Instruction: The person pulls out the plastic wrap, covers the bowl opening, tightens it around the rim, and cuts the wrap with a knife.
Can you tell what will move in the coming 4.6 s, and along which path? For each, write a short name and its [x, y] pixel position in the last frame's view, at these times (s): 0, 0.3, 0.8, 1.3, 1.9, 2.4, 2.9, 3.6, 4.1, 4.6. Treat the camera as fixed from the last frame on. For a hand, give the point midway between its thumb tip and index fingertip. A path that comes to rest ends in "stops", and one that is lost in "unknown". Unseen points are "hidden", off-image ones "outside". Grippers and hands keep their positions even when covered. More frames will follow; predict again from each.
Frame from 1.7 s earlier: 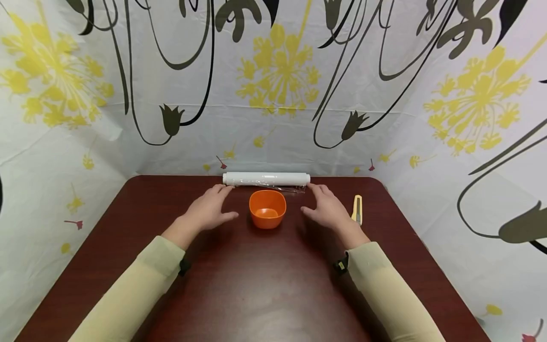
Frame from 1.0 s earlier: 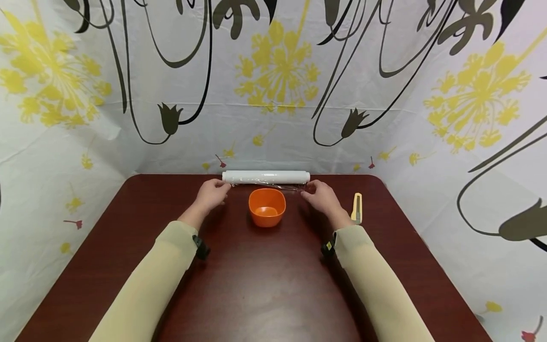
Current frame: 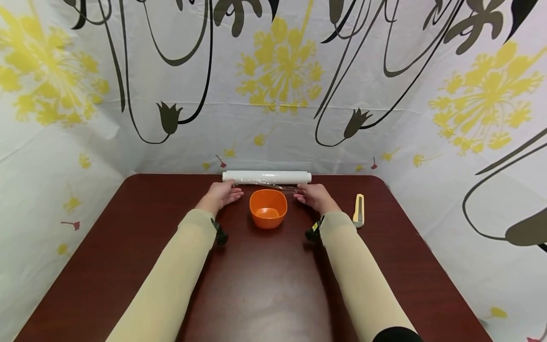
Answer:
left hand: [238, 182] [238, 182] [241, 184] [240, 178] [241, 174] [241, 172] [240, 170] [238, 166] [236, 163] [235, 160]
right hand: [302, 187] [304, 186] [305, 187] [307, 182] [308, 176] [310, 173] [312, 170] [316, 166] [316, 162] [318, 158]

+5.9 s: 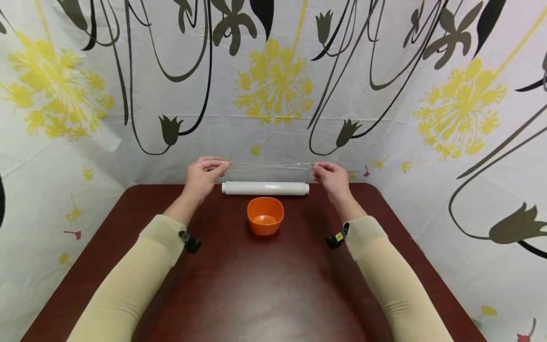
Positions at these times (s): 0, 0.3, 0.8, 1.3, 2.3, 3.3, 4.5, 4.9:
left hand: [232, 165] [233, 165] [231, 171] [228, 180] [230, 190] [230, 213] [231, 244] [235, 244]
right hand: [318, 165] [318, 165] [319, 171] [319, 179] [316, 189] [320, 209] [315, 235] [310, 237]

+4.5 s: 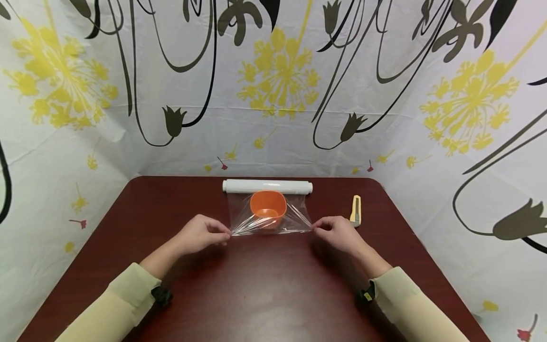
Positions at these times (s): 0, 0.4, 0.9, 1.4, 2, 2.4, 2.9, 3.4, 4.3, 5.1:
left hand: [234, 237] [238, 237] [240, 236] [244, 223] [251, 219] [253, 215] [254, 215] [255, 216] [256, 209] [255, 208]
right hand: [318, 230] [313, 232] [307, 233] [301, 221] [293, 216] [291, 217] [288, 216] [290, 216] [289, 211] [291, 212]

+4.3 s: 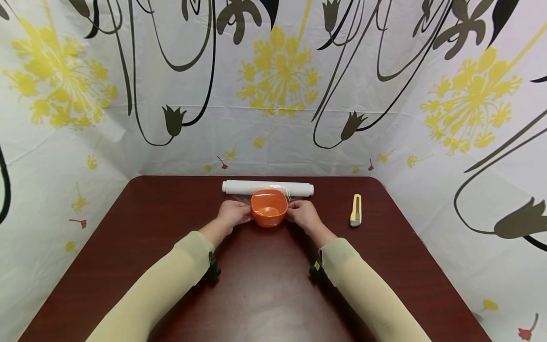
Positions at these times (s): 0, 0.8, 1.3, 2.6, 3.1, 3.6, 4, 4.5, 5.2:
left hand: [256, 209] [255, 208] [256, 208] [255, 210] [257, 214] [266, 217] [271, 215] stops

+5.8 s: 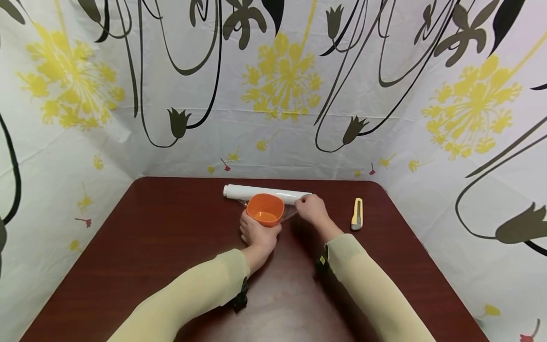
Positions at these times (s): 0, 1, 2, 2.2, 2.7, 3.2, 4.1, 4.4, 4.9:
white plastic wrap roll: [269, 195] [274, 195] [287, 200] [288, 200] [293, 203] [297, 212] [296, 219] [299, 219] [303, 218]
right hand: [303, 207] [300, 197] [312, 210] [313, 214] [312, 219] [308, 228] [303, 234] [306, 234] [314, 228]

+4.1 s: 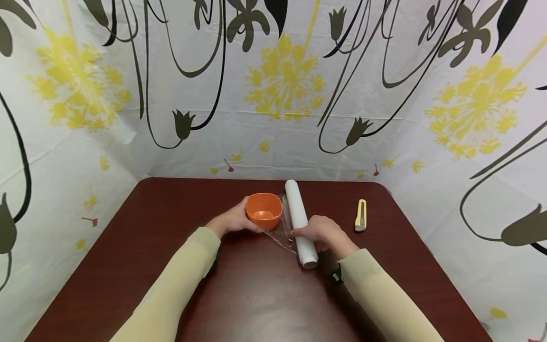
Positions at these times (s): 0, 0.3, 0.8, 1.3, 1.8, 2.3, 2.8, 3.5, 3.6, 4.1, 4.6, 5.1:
white plastic wrap roll: [299, 219] [302, 219] [306, 219] [311, 218] [313, 219] [313, 219] [312, 219] [318, 218] [319, 218] [322, 218] [325, 219] [327, 219]
right hand: [305, 235] [309, 234] [317, 229] [315, 221] [315, 218] [316, 220] [315, 220] [325, 220] [326, 220] [326, 220] [332, 222] [335, 221]

